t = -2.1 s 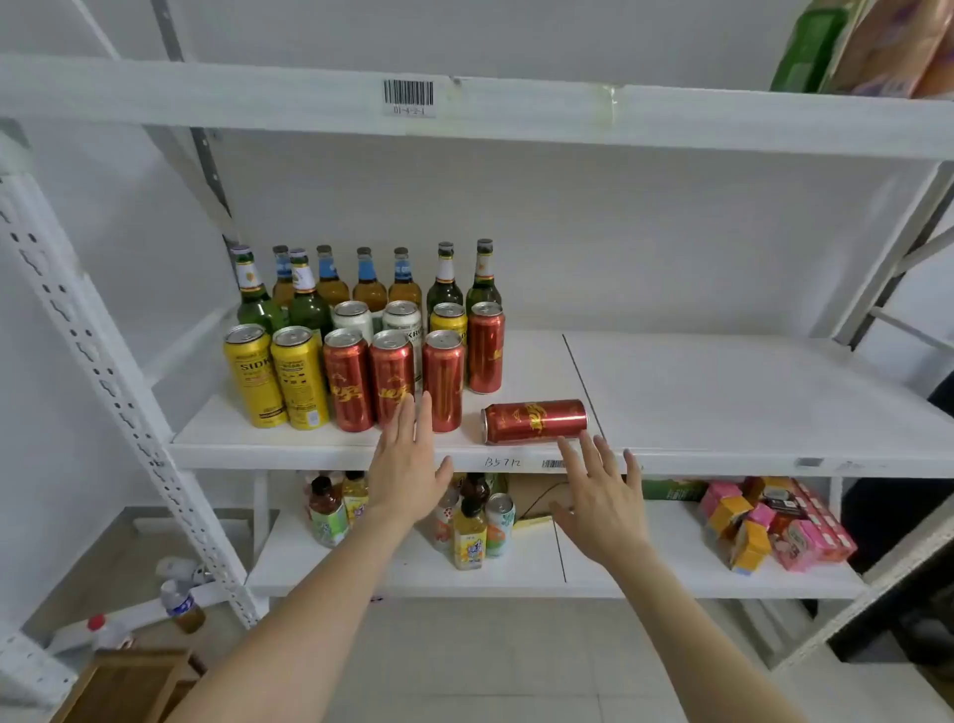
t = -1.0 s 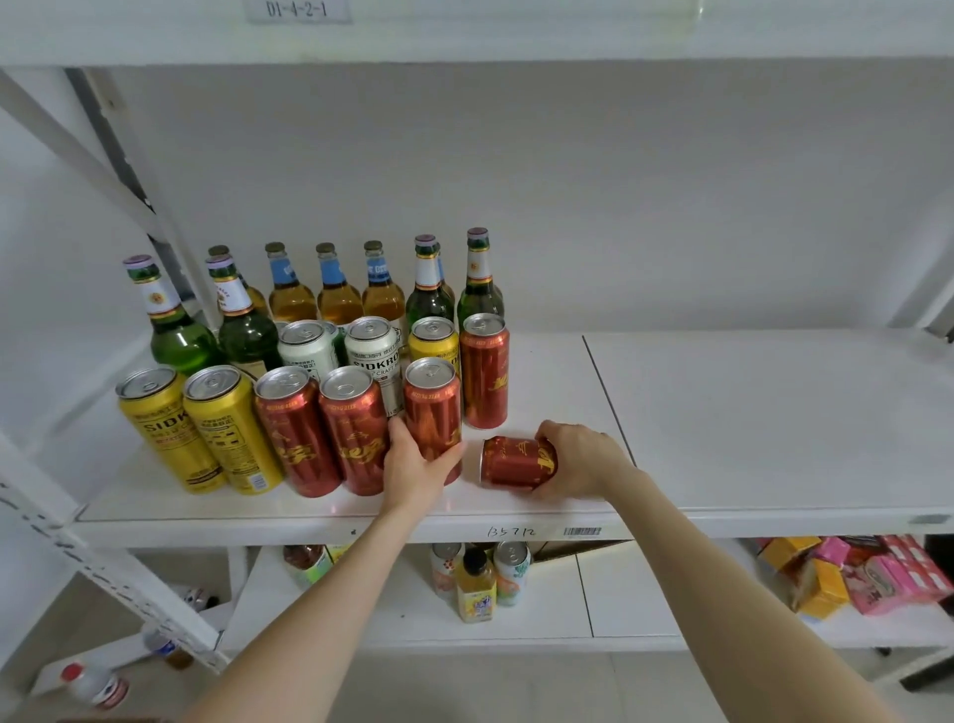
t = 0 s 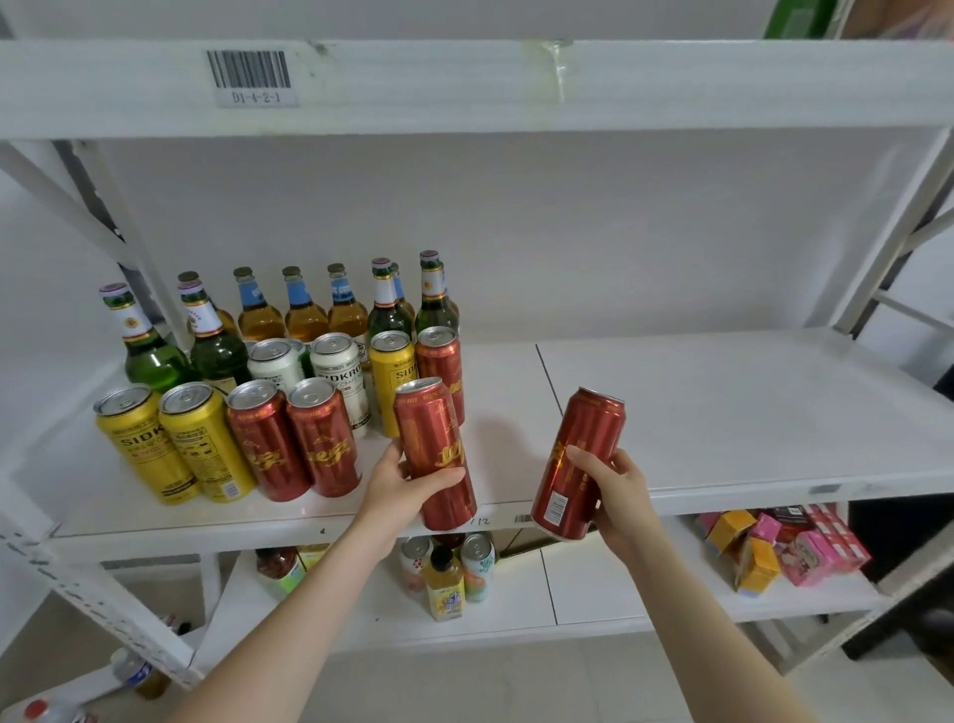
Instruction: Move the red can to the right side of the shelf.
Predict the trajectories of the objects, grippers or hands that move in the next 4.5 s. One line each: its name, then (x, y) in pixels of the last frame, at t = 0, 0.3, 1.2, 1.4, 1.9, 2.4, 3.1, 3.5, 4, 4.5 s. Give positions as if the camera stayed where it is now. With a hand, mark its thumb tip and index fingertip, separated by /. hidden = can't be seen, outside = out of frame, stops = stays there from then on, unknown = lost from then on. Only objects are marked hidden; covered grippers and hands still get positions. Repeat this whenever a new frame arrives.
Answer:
red can: (578, 464) (664, 479) (939, 446) outside outside outside (876, 311) (862, 308) (858, 301) (858, 301)
red can: (435, 453) (511, 465) (825, 426) (900, 421) outside (901, 346) (836, 320) (833, 320) (824, 325) (905, 344)
left hand: (461, 473)/(434, 435) (535, 482)/(501, 445) (844, 449)/(787, 412) (919, 445)/(852, 407) outside/(939, 394) (914, 370)/(863, 344) (850, 340)/(806, 316) (846, 342)/(803, 317) (820, 365)/(794, 337) (878, 389)/(849, 357)
right hand: (565, 456)/(576, 451) (646, 467)/(658, 459) (907, 436)/(916, 427) outside outside (937, 348)/(943, 336) (849, 314)/(862, 300) (840, 313)/(845, 300) (873, 333)/(878, 327) (906, 348)/(897, 331)

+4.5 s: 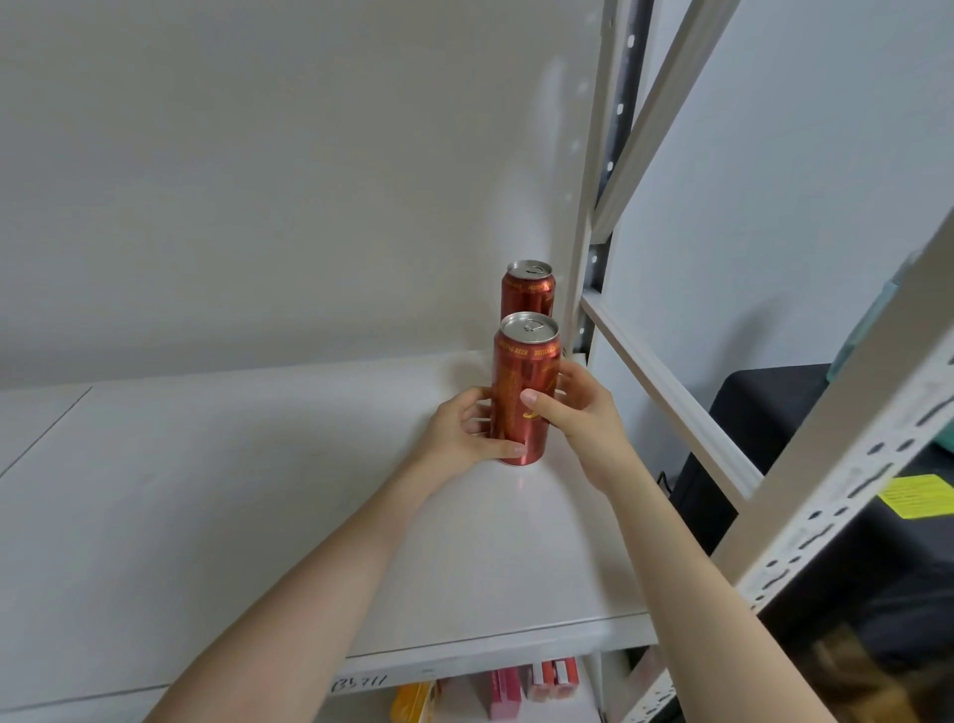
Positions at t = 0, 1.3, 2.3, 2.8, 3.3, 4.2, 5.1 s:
red can: (525, 389) (538, 351) stops
left hand: (518, 455)/(502, 401) (534, 410)/(512, 374) (428, 516)/(414, 452) outside/(276, 610) outside outside outside
right hand: (522, 398)/(534, 364) (538, 352)/(549, 331) (540, 508)/(576, 442) outside/(510, 596) outside outside outside

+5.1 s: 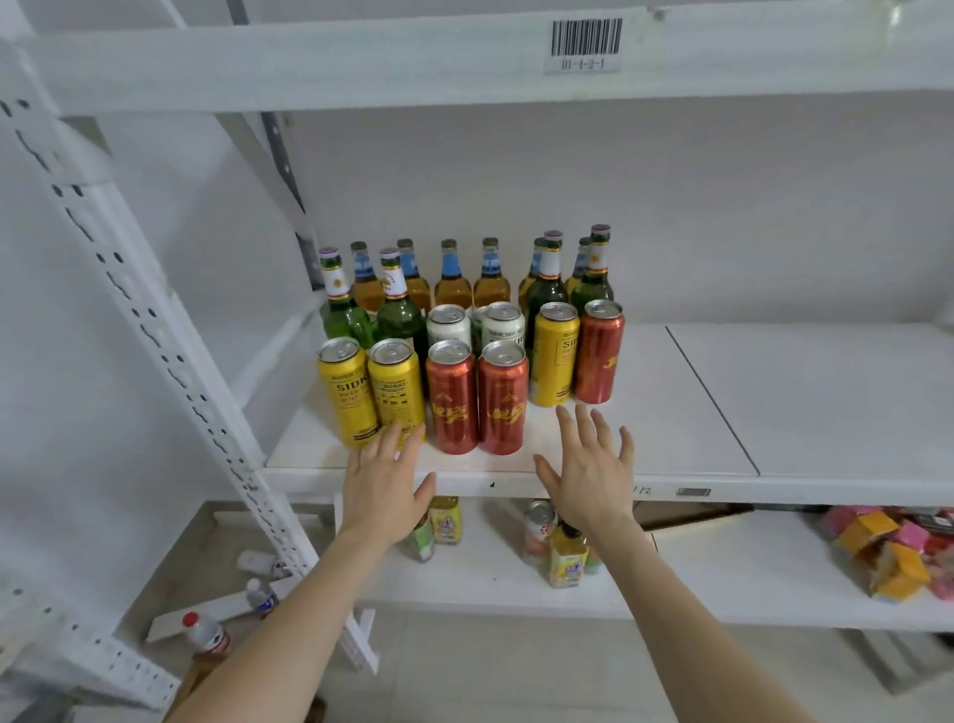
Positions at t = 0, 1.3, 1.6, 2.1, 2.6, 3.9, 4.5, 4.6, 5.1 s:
red can: (453, 397) (456, 406) (449, 426) (467, 447) (622, 449) outside outside outside outside
red can: (502, 397) (517, 401) (526, 421) (568, 449) (729, 457) outside outside outside outside
left hand: (433, 468)/(417, 421) (480, 436)/(445, 398) (476, 452)/(445, 414) (494, 474)/(464, 435) (647, 476)/(600, 434) outside outside outside outside
right hand: (537, 448)/(565, 403) (506, 409)/(513, 384) (516, 413)/(521, 403) (554, 436)/(561, 425) (711, 445)/(707, 430) outside outside outside outside

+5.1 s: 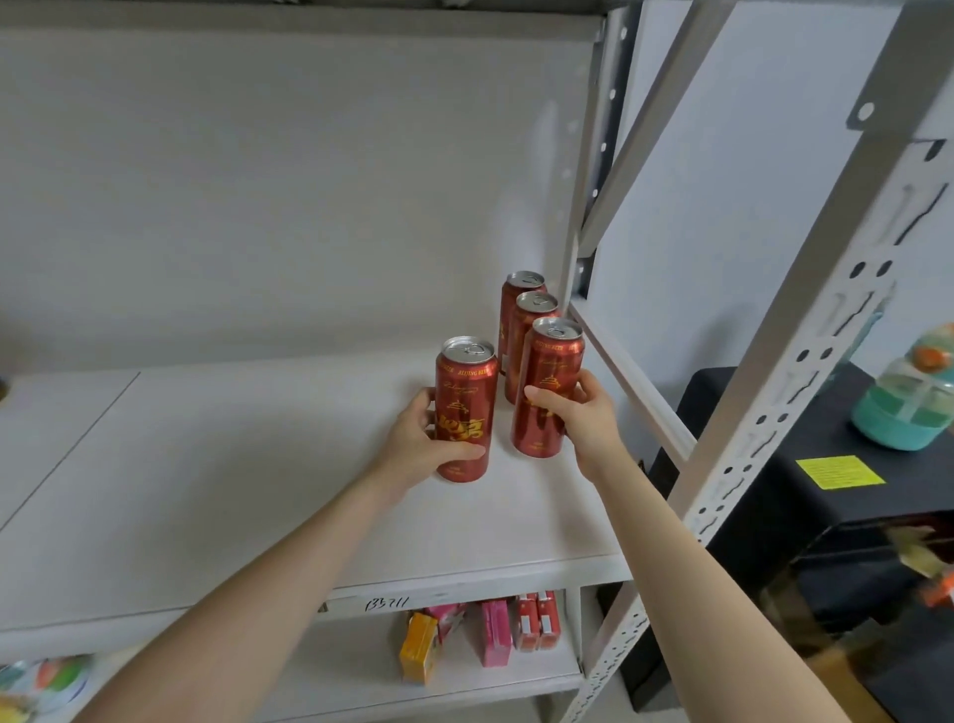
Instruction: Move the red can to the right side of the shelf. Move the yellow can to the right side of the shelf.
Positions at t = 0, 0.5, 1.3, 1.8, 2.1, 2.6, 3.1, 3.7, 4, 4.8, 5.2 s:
red can: (464, 408) (468, 404) (477, 410) (563, 444) (564, 430) (556, 414) stops
left hand: (485, 451)/(461, 398) (490, 448)/(466, 394) (476, 479)/(463, 430) (558, 515)/(541, 450) (562, 498)/(545, 441) (549, 477)/(531, 437) (549, 479)/(531, 438) (472, 507)/(461, 474) (390, 596)/(369, 527) outside outside
right hand: (525, 389)/(550, 366) (526, 387)/(553, 363) (552, 424)/(571, 409) (572, 455)/(574, 421) (574, 434)/(575, 409) (566, 416)/(570, 390) (565, 416)/(575, 395) (548, 486)/(595, 444) (488, 572)/(533, 498) (46, 682)/(135, 583) outside

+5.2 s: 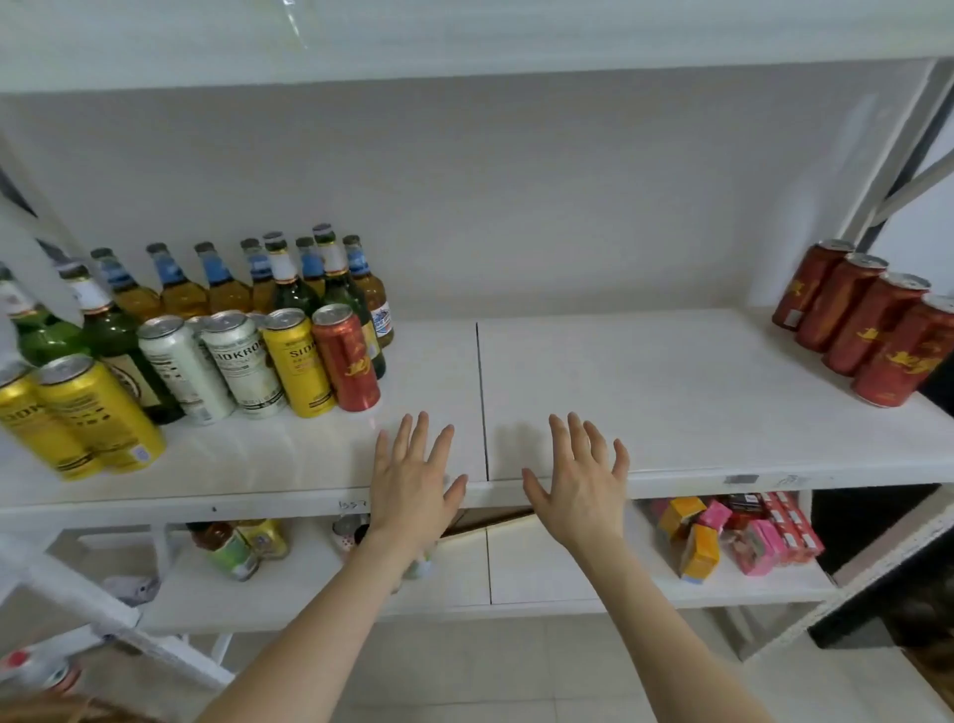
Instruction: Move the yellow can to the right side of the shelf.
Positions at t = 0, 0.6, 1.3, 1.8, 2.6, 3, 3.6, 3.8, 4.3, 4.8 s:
yellow can: (37, 423) (37, 423) (37, 423) (52, 420) (33, 442) outside (80, 521) (170, 517) (451, 493) (661, 403)
yellow can: (101, 414) (101, 414) (101, 414) (111, 410) (102, 428) (100, 469) (231, 507) (322, 501) (586, 494) (769, 414)
left hand: (463, 468)/(447, 418) (212, 499)/(210, 449) (18, 477)/outside (69, 455)/(51, 428) (62, 473)/(55, 433) outside/(10, 476) (107, 536)/(109, 492) (196, 533)/(196, 488) (482, 512)/(447, 469) (691, 421)/(649, 385)
right hand: (527, 468)/(558, 422) (288, 475)/(333, 431) (116, 449)/(167, 401) (96, 436)/(150, 400) (88, 442)/(112, 412) (92, 459)/(118, 443) (224, 491)/(244, 476) (311, 485)/(331, 469) (569, 479)/(577, 459) (746, 404)/(752, 389)

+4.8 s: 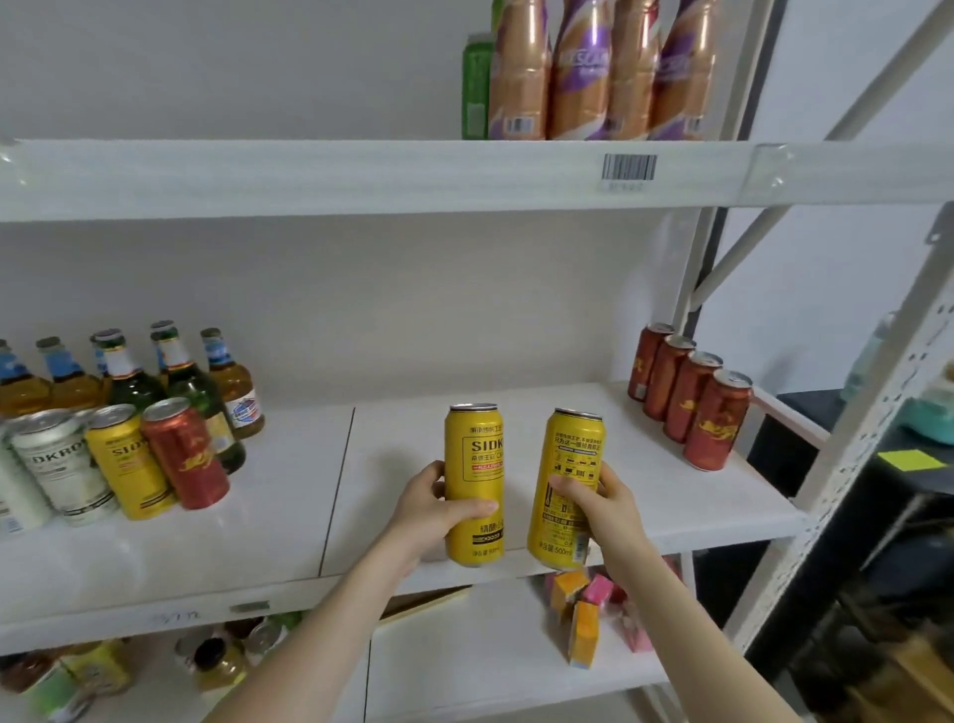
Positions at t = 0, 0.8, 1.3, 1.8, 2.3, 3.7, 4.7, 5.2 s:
yellow can: (474, 484) (629, 432) (593, 391) (582, 379) (574, 380) (644, 399) (629, 383) (629, 384)
yellow can: (566, 489) (688, 427) (639, 376) (623, 369) (618, 368) (612, 354) stops
left hand: (498, 501)/(471, 466) (653, 455)/(607, 428) (610, 414)/(578, 392) (597, 403)/(566, 379) (583, 411)/(562, 382) (632, 453)/(612, 425) (618, 433)/(604, 408) (574, 443)/(557, 422)
right hand: (549, 480)/(559, 466) (663, 432)/(665, 416) (618, 384)/(629, 369) (604, 374)/(615, 357) (600, 376)/(612, 363) (639, 410)/(643, 388) (623, 396)/(630, 379) (635, 427)/(645, 413)

